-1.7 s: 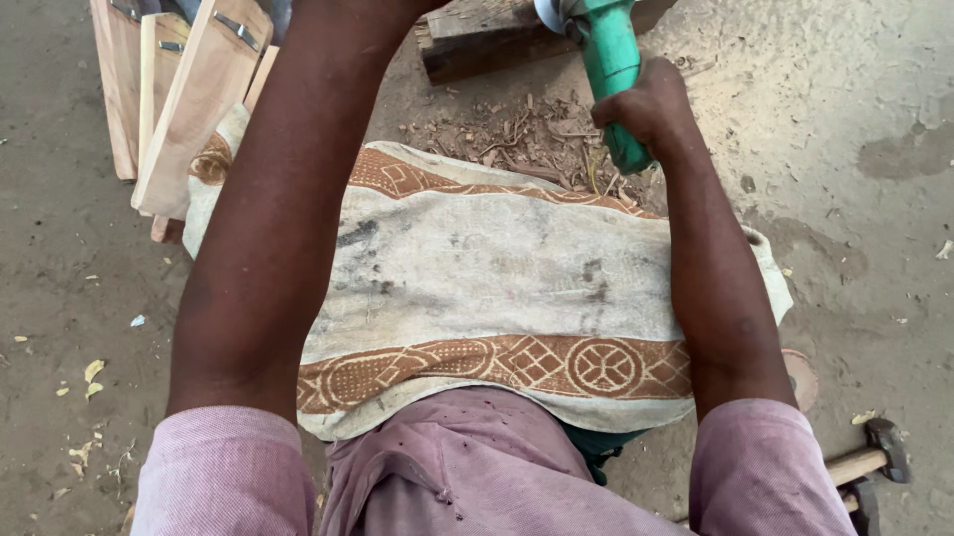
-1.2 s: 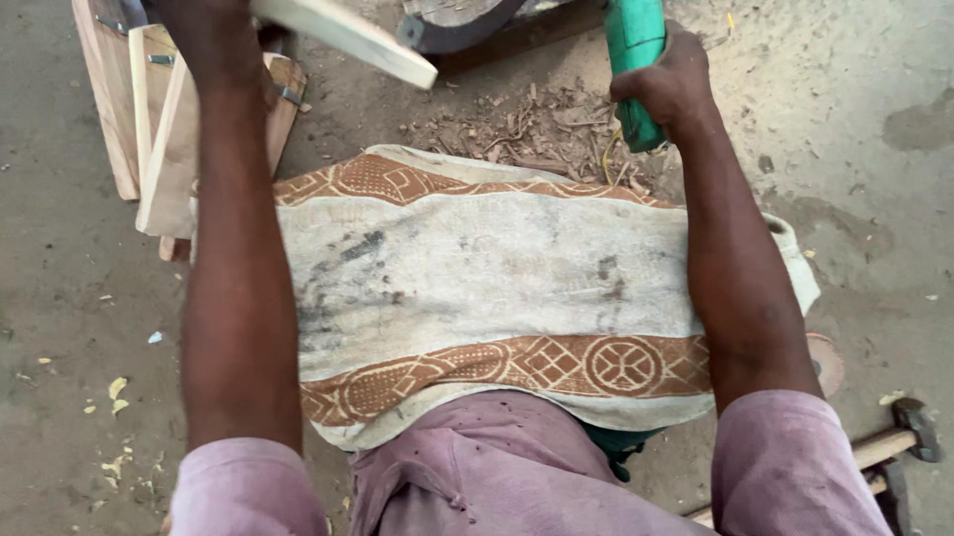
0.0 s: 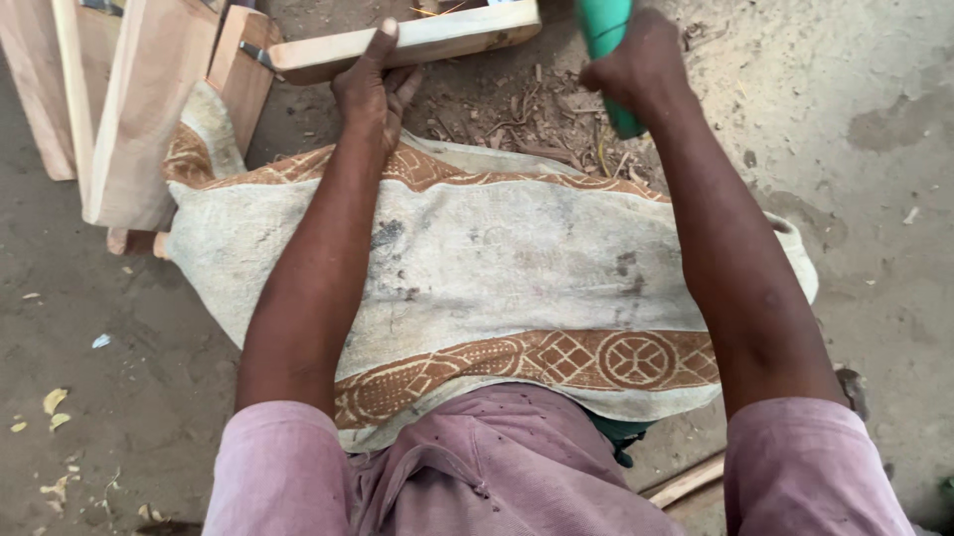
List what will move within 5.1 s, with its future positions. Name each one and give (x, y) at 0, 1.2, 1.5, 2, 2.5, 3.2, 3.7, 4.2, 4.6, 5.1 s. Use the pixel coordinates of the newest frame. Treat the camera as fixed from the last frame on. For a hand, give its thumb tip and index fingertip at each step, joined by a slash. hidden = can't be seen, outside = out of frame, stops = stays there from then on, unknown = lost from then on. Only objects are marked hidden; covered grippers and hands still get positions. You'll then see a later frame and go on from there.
green angle grinder: (605, 22) (618, 35) (609, 44) (596, 20) (585, 9) (570, 26) (607, 27) (604, 9) (594, 10) outside
left hand: (388, 33)/(385, 39) (380, 24)/(372, 34) (376, 23)/(381, 32) (382, 28)/(383, 39) (371, 28)/(372, 34) (363, 44)/(366, 52) (364, 42)/(363, 50) (370, 37)/(366, 48) stops
right hand: (589, 82)/(631, 30) (596, 100)/(646, 35) (594, 103)/(635, 43) (576, 85)/(617, 37) (583, 84)/(620, 33) (581, 108)/(607, 68) (599, 106)/(633, 57) (593, 78)/(632, 37) (590, 81)/(629, 37) (604, 42)/outside

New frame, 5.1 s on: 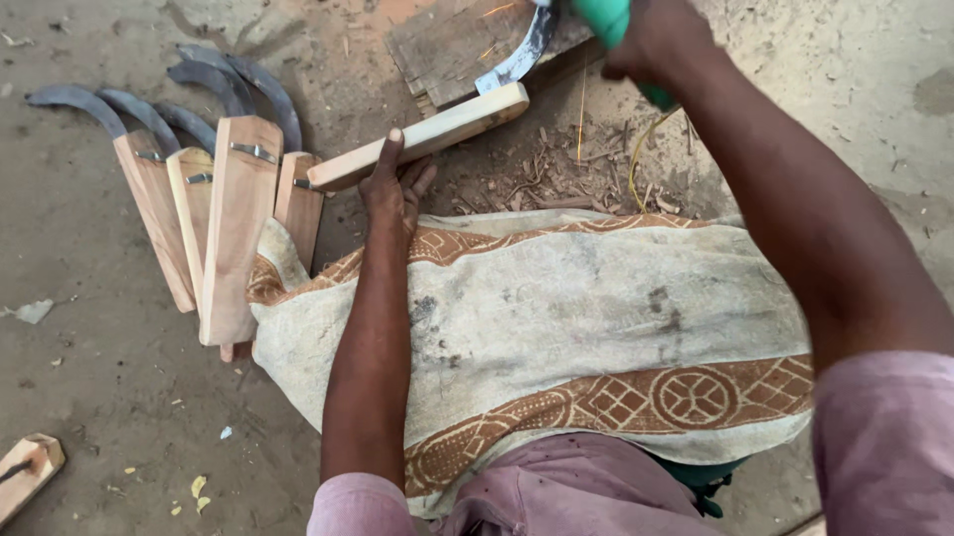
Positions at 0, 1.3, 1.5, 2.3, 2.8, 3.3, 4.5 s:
green angle grinder: (604, 15) (607, 78) (598, 81) (645, 53) (561, 108) (632, 30) (605, 58)
curved blade on wooden base: (419, 137) (411, 134) (415, 136) (403, 104) (362, 145) (365, 144) (332, 142)
left hand: (395, 137)/(401, 140) (386, 133)/(393, 138) (392, 134)/(398, 137) (415, 91)/(383, 116) (386, 119)/(383, 133) (391, 129)/(360, 137) (367, 123)/(363, 127)
right hand: (610, 77)/(637, 23) (617, 143)/(645, 88) (614, 140)/(637, 85) (634, 124)/(659, 76) (584, 171)/(600, 114) (631, 104)/(659, 58) (613, 130)/(634, 82)

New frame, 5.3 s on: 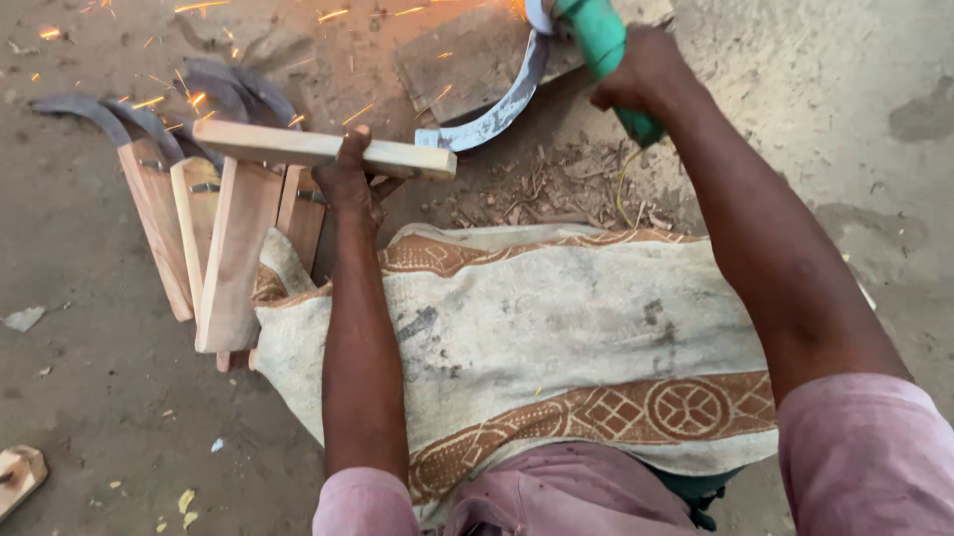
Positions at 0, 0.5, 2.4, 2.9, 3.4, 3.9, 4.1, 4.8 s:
green angle grinder: (598, 33) (588, 63) (570, 113) (572, 96) (550, 120) (602, 64) (595, 67) (588, 79)
curved blade on wooden base: (325, 149) (310, 143) hidden (346, 122) (318, 125) (310, 138) stops
right hand: (597, 105)/(626, 65) (594, 122)/(609, 74) (595, 164)/(610, 108) (594, 155)/(616, 91) (572, 177)/(591, 121) (607, 125)/(632, 79) (598, 134)/(628, 81) (595, 147)/(620, 104)

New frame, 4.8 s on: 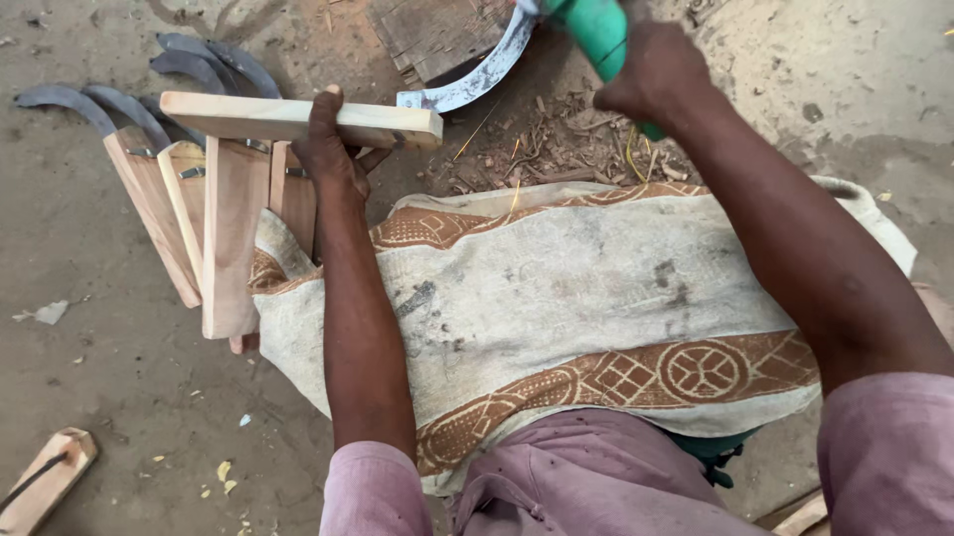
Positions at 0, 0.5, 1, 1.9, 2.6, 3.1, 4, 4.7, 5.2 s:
green angle grinder: (598, 30) (579, 81) (580, 77) (548, 121) (630, 32) (542, 125) (609, 34) (615, 39) (678, 10)
curved blade on wooden base: (303, 119) (300, 91) (291, 92) (303, 101) (309, 103) (305, 109) (307, 106) (303, 106) (248, 98)
left hand: (331, 94)/(337, 100) (354, 85)/(307, 90) (359, 83)/(303, 89) (375, 87)/(306, 87) (373, 95)/(302, 89) (373, 100)/(303, 95) (373, 98)/(296, 88) (379, 97)/(303, 86) (300, 102)/(255, 76)
right hand: (608, 108)/(636, 56) (584, 152)/(610, 88) (590, 154)/(616, 88) (567, 191)/(581, 136) (626, 98)/(660, 42) (558, 197)/(574, 146) (605, 108)/(634, 38) (625, 117)/(651, 63) (667, 91)/(679, 49)

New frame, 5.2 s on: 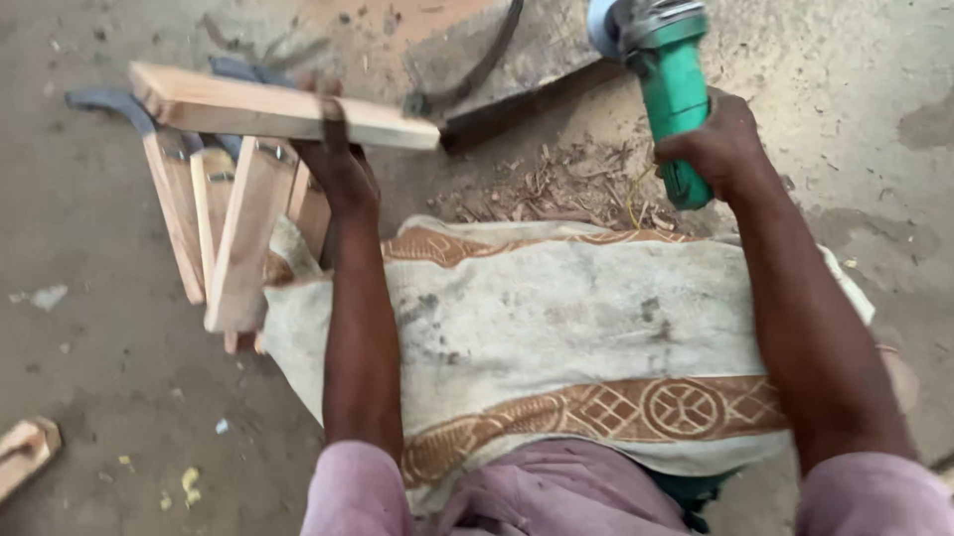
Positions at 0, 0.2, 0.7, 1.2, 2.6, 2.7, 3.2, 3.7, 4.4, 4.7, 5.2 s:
green angle grinder: (672, 86) (692, 77) (631, 88) (605, 123) (657, 75) (621, 83) (580, 139) (583, 124) (647, 67) (573, 130) (614, 94)
curved blade on wooden base: (283, 110) (341, 140) (518, 239) (520, 230) (536, 256) (536, 250) (530, 250) (529, 248) (533, 251) (533, 252) (530, 242)
left hand: (331, 119)/(292, 93) (291, 191)/(299, 115) (543, 258)/(495, 205) (539, 250)/(503, 198) (565, 275)/(505, 225) (564, 273)/(505, 223) (557, 275)/(507, 219) (553, 273)/(505, 222) (560, 276)/(506, 222) (559, 275)/(507, 220) (555, 266)/(507, 211)
right hand: (659, 152)/(671, 119) (669, 146)/(681, 112) (630, 153)/(652, 105) (622, 181)/(627, 120) (639, 137)/(675, 76) (625, 150)/(651, 89) (614, 184)/(615, 121) (614, 189)/(617, 131) (645, 136)/(676, 77) (609, 177)/(615, 116) (633, 157)/(655, 98)

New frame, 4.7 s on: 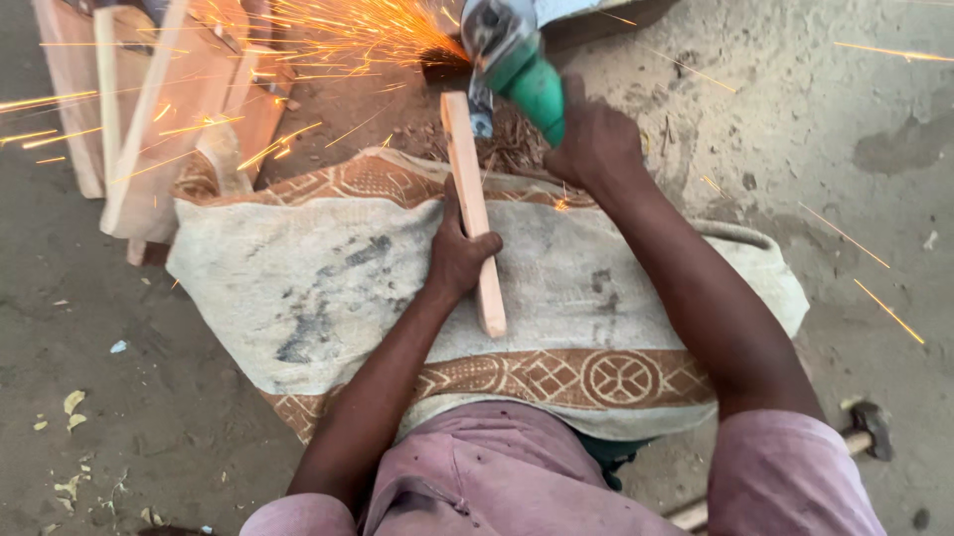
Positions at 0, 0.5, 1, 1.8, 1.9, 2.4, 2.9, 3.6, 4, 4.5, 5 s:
green angle grinder: (534, 86) (583, 56) (563, 83) (536, 98) (535, 79) (544, 92) (540, 101) (543, 72) (596, 42) (609, 53) (619, 52)
curved blade on wooden base: (473, 213) (471, 201) (464, 200) (459, 203) (461, 200) (449, 197) (448, 201) (451, 206) (458, 215) (448, 218) (308, 74)
left hand: (496, 241)/(449, 173) (495, 231)/(450, 163) (487, 223)/(442, 158) (484, 220)/(441, 157) (481, 227)/(448, 172) (469, 218)/(440, 158) (467, 221)/(440, 167) (473, 225)/(451, 183) (478, 233)/(437, 179) (472, 234)/(442, 190) (433, 120)/(361, 45)
right hand: (561, 146)/(579, 81) (589, 129)/(621, 71) (567, 150)/(585, 85) (558, 160)/(570, 90) (556, 156)/(568, 89) (558, 155)/(572, 81) (551, 157)/(567, 85) (550, 140)/(574, 76) (573, 119)/(613, 63) (587, 118)/(621, 74) (594, 120)/(610, 78)

